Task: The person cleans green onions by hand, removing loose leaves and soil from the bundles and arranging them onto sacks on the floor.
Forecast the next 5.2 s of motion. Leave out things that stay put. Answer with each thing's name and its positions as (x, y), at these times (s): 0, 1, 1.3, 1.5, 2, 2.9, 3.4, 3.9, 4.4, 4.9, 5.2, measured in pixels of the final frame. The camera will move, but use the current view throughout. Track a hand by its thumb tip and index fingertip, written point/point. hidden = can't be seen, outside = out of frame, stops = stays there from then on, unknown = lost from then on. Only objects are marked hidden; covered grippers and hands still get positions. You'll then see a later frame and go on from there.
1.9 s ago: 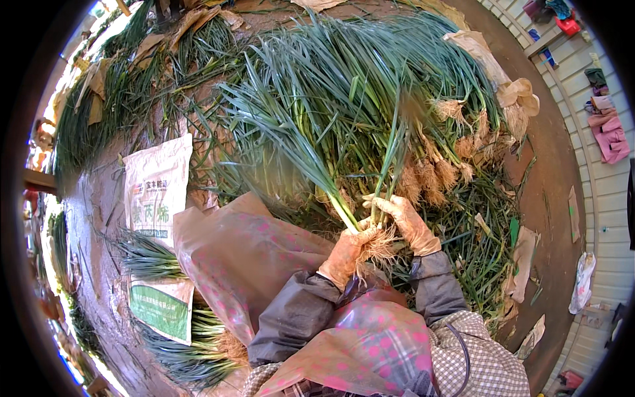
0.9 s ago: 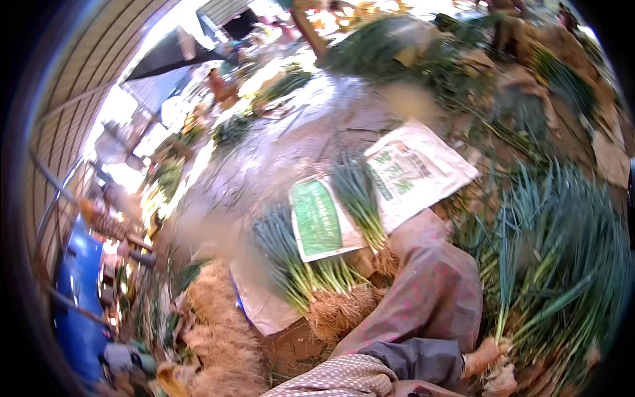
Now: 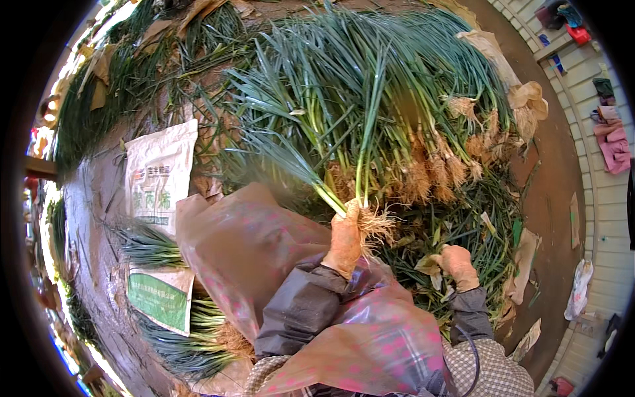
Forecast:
bunch of green onions: (312, 179) (351, 156) (346, 160) (348, 158) (300, 162) (317, 173) (314, 178) (311, 172) (310, 171) (311, 172) (296, 190)
left hand: (354, 201)/(361, 202) (385, 241)/(389, 243) (380, 244)/(385, 249) (366, 242)/(370, 249) (354, 231)/(363, 225) (383, 208)/(383, 195) (366, 209)/(369, 200) (363, 199)/(373, 199) (382, 211)/(389, 215) (376, 208)/(375, 204) (358, 219)/(362, 219)
right hand: (433, 243)/(437, 240) (385, 72)/(351, 83) (371, 126)/(350, 144) (378, 128)/(370, 137) (406, 205)/(424, 206) (380, 155)/(385, 163) (459, 177)/(452, 178) (366, 171)/(361, 180) (371, 175)/(361, 181) (361, 178)/(356, 182) (391, 155)/(393, 164)

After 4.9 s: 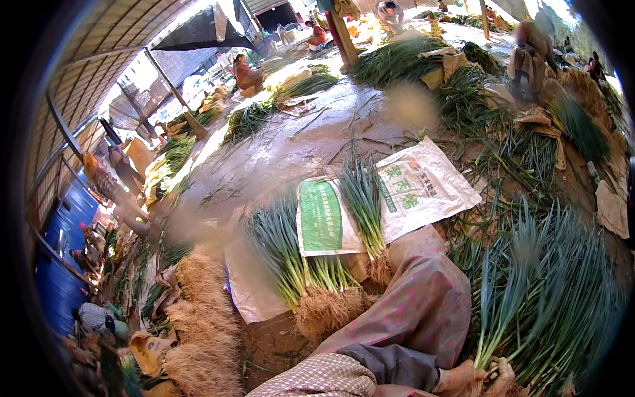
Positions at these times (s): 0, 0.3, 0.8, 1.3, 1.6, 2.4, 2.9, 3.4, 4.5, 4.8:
bunch of green onions: (496, 318) (482, 315) (485, 323) (486, 319) (495, 324) (501, 333) (493, 328) (499, 333) (487, 317) (487, 317)
thick green onion with roots: hidden hidden (562, 344) (562, 344) (562, 344) (562, 344) (560, 337) (548, 341) (536, 336) (538, 337)
left hand: (484, 378)/(486, 375) (476, 370)/(476, 373) (475, 370)/(477, 369) (475, 366)/(475, 365) (481, 377)/(489, 368) (479, 383)/(489, 378) (479, 377)/(479, 375) (483, 387)/(488, 385) (475, 376)/(478, 371) (476, 375)/(477, 370)
right hand: (504, 355)/(498, 353) (526, 365)/(519, 370) (510, 352)/(507, 347) outside outside (478, 380)/(486, 370) (535, 369)/(544, 370) (524, 363)/(511, 357) (483, 364)/(494, 358) (488, 375)/(481, 373)

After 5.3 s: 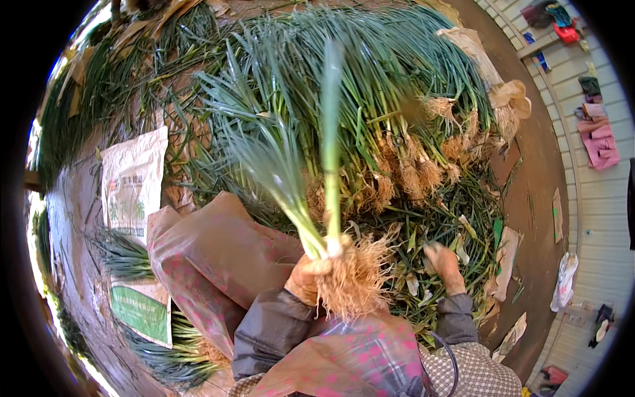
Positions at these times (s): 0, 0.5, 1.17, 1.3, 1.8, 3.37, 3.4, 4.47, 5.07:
bunch of green onions: (298, 198) (275, 185) (284, 184) (275, 186) (293, 187) (289, 196) (291, 194) (283, 197) (278, 199)
left hand: (330, 265)/(348, 236) (327, 234)/(336, 224) (333, 230)/(336, 227) (326, 231)/(327, 227) (351, 226)/(358, 221) (339, 236)/(344, 226) (341, 238)/(345, 229) (331, 229)/(331, 217) (341, 233)/(335, 209)
right hand: (425, 248)/(432, 245) (373, 165)/(369, 171) (382, 173)/(388, 165) (373, 163)/(385, 161) (382, 202)/(372, 212) (389, 176)/(395, 165) (386, 170)/(393, 159) (412, 238)/(415, 235) (343, 202)/(355, 204)

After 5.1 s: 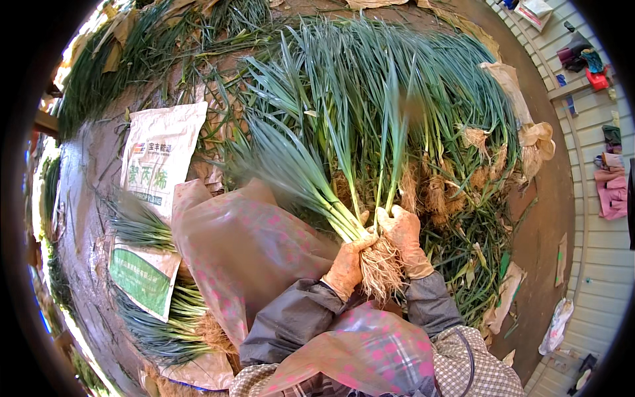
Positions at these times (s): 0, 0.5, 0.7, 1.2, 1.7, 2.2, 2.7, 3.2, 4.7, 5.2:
bunch of green onions: (319, 194) (320, 192) (331, 188) (320, 191) (324, 180) (329, 186) (332, 190) (322, 188) (331, 186) (325, 187)
left hand: (375, 237)/(371, 214) (377, 236)/(378, 224) (378, 239)/(381, 230) (355, 229)/(362, 212) (360, 231)/(366, 219) (367, 228)/(374, 218) (361, 231)/(364, 210) (369, 237)/(372, 228) (360, 234)/(370, 225) (357, 236)/(364, 232)
right hand: (379, 209)/(388, 213) (388, 207)/(393, 214) (381, 189)/(372, 193) (468, 242)/(459, 244) (393, 173)/(401, 178) (375, 192)/(367, 190) (425, 267)/(429, 267) (391, 195)/(395, 204) (381, 212)/(382, 213) (368, 211)/(365, 214)

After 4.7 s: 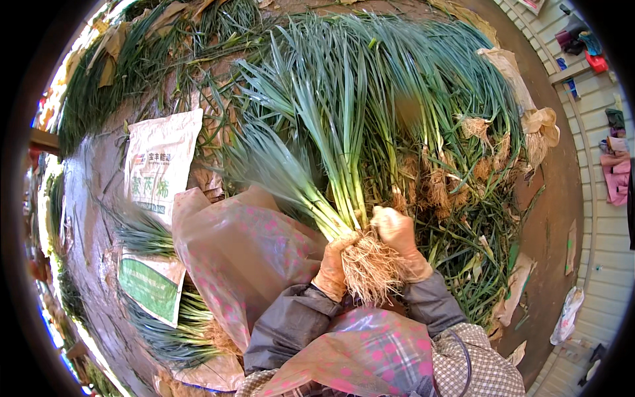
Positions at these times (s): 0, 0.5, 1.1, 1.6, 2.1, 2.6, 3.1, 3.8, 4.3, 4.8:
left hand: (354, 236)/(365, 225) (352, 237)/(360, 233) (353, 237)/(360, 230) (356, 238)/(358, 231) (360, 235)/(366, 229) (364, 238)/(376, 233) (377, 243)/(375, 237) (361, 238)/(369, 218) (369, 238)/(376, 224) (349, 231)/(358, 219)
right hand: (377, 212)/(377, 212) (362, 211)/(360, 214) (409, 220)/(403, 232) (371, 211)/(376, 217) (398, 252)/(401, 224) (379, 252)/(375, 246) (370, 209)/(373, 179) (412, 152)/(418, 149) (375, 190)/(384, 200) (420, 238)/(411, 247)

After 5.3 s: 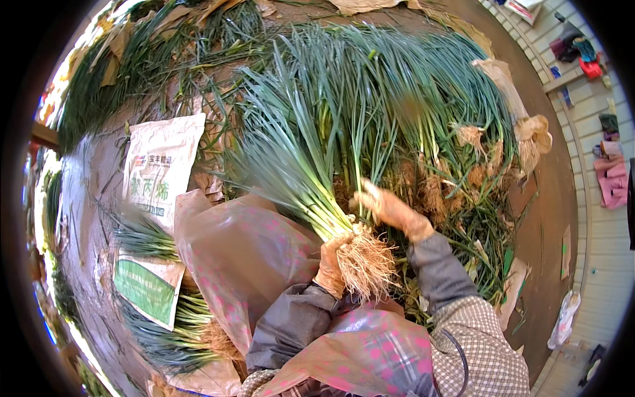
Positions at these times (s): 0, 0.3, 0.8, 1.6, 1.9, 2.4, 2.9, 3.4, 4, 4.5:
bunch of green onions: (311, 191) (322, 193) (319, 187) (307, 173) (331, 166) (333, 165) (307, 184) (324, 193) (312, 194) (314, 193)
thin green onion with roots: hidden hidden hidden hidden hidden hidden (399, 105) (351, 99) stops
clump of loose onion leaves: (417, 278) (417, 278) (417, 278) (407, 268) (449, 327) (456, 338) (474, 290) stops
left hand: (346, 235)/(357, 226) (361, 240)/(367, 225) (350, 239)/(358, 220) (330, 232)/(338, 214) (344, 234)/(350, 216) (355, 239)/(362, 225) (348, 240)/(355, 223) (363, 240)/(372, 227) (342, 239)/(354, 225) (346, 237)/(357, 222)
right hand: (362, 201)/(360, 183) (374, 234)/(372, 229) (414, 279)/(421, 279) (400, 284)/(396, 279) (422, 340)/(432, 341) (449, 354)/(459, 350) (401, 200)/(397, 194) (392, 219)/(388, 230) (421, 216)/(416, 216) (366, 183)/(360, 181)

